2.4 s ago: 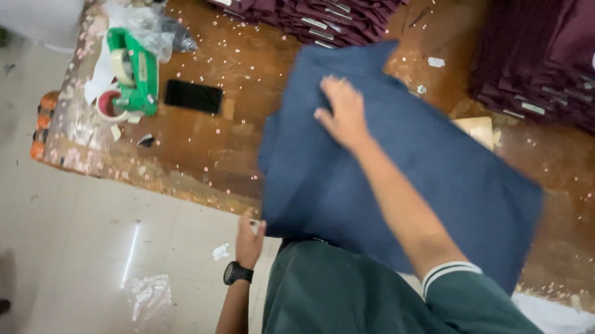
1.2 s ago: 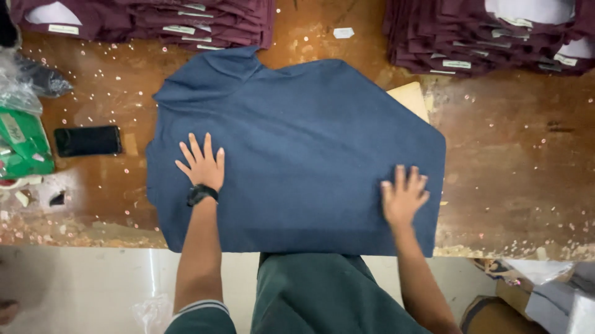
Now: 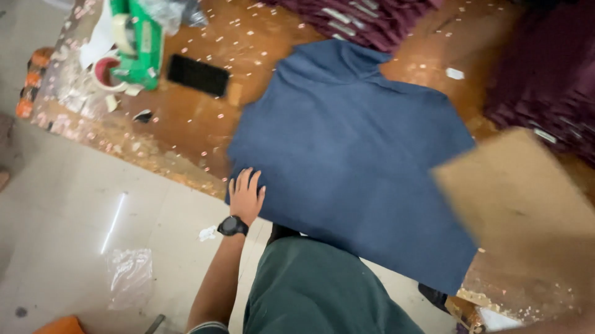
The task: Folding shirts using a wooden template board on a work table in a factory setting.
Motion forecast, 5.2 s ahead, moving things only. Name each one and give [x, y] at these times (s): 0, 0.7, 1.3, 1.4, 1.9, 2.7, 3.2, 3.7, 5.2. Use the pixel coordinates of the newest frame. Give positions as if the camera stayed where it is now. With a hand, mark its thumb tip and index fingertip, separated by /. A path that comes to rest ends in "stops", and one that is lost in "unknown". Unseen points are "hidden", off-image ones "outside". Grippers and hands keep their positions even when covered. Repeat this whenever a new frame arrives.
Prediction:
navy blue shirt: [353, 162] [353, 162] [371, 190] [368, 204] [391, 216] [393, 163] [419, 130] [427, 121] [370, 178]
wooden template board: [521, 209] [283, 143] [239, 130] stops
left hand: [263, 187]/[259, 172] [218, 155]/[212, 141] [255, 225]/[252, 214] [246, 240]/[242, 229] [253, 177]/[246, 164] [330, 179]/[337, 163] [316, 62]/[310, 43] [292, 66]/[288, 65] [270, 176]/[274, 173]
right hand: [555, 229]/[566, 223] [336, 181]/[343, 170] [379, 260]/[365, 243] [380, 269]/[372, 249] [464, 279]/[479, 292] [429, 213]/[449, 203] [458, 111]/[471, 97] [469, 134]/[471, 123] [343, 177]/[344, 174]

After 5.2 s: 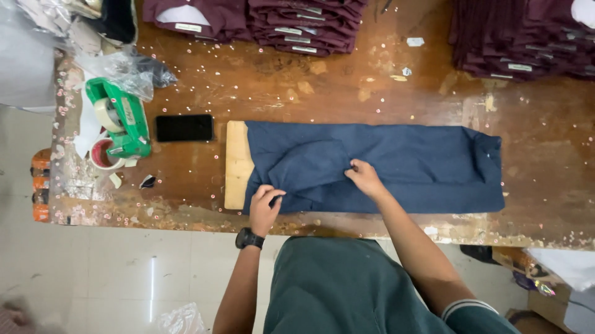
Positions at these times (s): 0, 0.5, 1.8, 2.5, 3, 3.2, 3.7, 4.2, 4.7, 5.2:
navy blue shirt: [372, 167] [373, 172] [382, 169] [373, 173] [363, 174] [370, 175] [365, 177] [325, 177] [282, 176] [286, 175]
left hand: [280, 197]/[283, 193] [358, 193]/[358, 176] [488, 198]/[490, 189] [495, 231]/[508, 204] [447, 218]/[443, 206] [418, 209]/[403, 208] [460, 236]/[433, 216] [378, 214]/[381, 204] [255, 203]/[251, 200] [253, 202]/[247, 210]
right hand: [348, 173]/[348, 170] [379, 162]/[379, 146] [511, 153]/[506, 152] [506, 155]/[507, 151] [463, 142]/[459, 132] [436, 162]/[426, 147] [457, 184]/[443, 180] [391, 169]/[388, 168] [247, 165]/[245, 159] [277, 141]/[283, 126]

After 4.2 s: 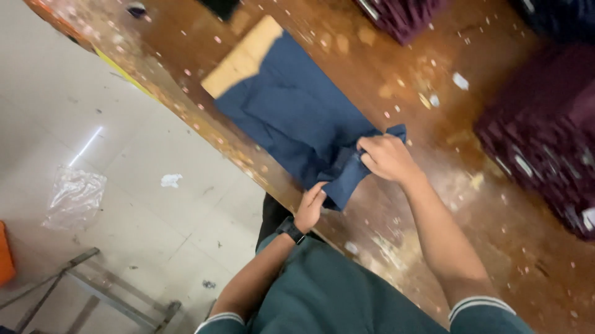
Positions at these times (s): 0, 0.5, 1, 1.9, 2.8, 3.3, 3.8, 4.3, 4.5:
navy blue shirt: [302, 121] [259, 88] [265, 95] [284, 120] [281, 109] [285, 106] [291, 107] [287, 110] [280, 111]
wooden template board: [242, 58] [242, 58] [241, 56] [301, 178] [292, 182] [309, 181] [345, 226] [441, 143] [441, 143]
left hand: [323, 190]/[332, 183] [222, 98]/[220, 95] [221, 98]/[210, 104] [258, 169]/[252, 165] [222, 65]/[211, 64] [270, 94]/[274, 71] [273, 102]/[272, 78] [259, 155]/[240, 145] [259, 151]/[244, 146]
right hand: [363, 154]/[362, 153] [241, 59]/[244, 55] [285, 63]/[301, 57] [339, 139]/[346, 135] [343, 142]/[348, 134] [311, 187]/[311, 185] [368, 271]/[368, 272] [367, 147]/[379, 142] [327, 112]/[342, 106]

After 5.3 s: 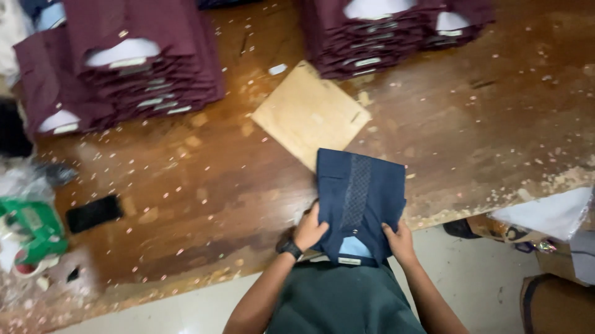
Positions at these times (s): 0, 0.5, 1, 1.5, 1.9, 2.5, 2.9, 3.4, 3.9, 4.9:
navy blue shirt: [360, 204] [480, 122] outside outside outside outside hidden hidden hidden hidden
left hand: [326, 223]/[321, 201] [480, 169]/[477, 151] [502, 57]/[493, 46] [446, 77]/[443, 71] [449, 82]/[447, 74] [426, 186]/[425, 175] [411, 310]/[399, 304] outside outside outside
right hand: [384, 223]/[387, 215] [466, 137]/[464, 138] [504, 33]/[512, 38] outside outside [427, 193]/[417, 179] [411, 298]/[394, 294] outside outside outside

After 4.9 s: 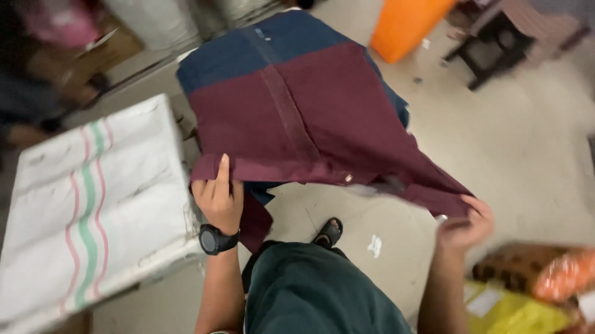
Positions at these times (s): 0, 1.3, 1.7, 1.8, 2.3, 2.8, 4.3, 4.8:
maroon shirt: [307, 130] outside outside outside outside outside outside outside
left hand: [223, 171]/[224, 159] outside outside outside outside outside outside outside
right hand: [471, 211]/[463, 197] outside outside outside outside outside outside outside

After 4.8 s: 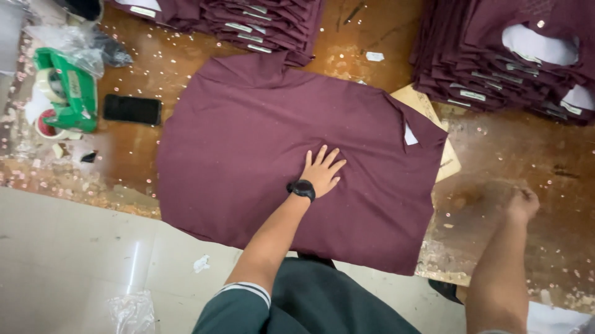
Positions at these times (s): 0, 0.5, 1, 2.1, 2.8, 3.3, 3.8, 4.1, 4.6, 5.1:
wooden template board: [430, 121] [432, 126] [544, 191] outside outside [590, 224] [322, 165] [208, 147] stops
left hand: [337, 178]/[343, 161] [337, 180]/[344, 163] [285, 171]/[290, 156] [392, 255]/[407, 248] [537, 222]/[548, 208] [503, 200]/[518, 191] [246, 173]/[254, 168] [147, 178]/[143, 166] [144, 182]/[137, 167] [186, 229]/[177, 215]
right hand: [508, 186]/[510, 185] [443, 167]/[453, 174] [555, 236]/[548, 237] [401, 254]/[411, 250] outside [581, 280]/[581, 280] [336, 224]/[348, 210] [234, 196]/[246, 186] [244, 206]/[258, 199] [370, 270]/[367, 269]

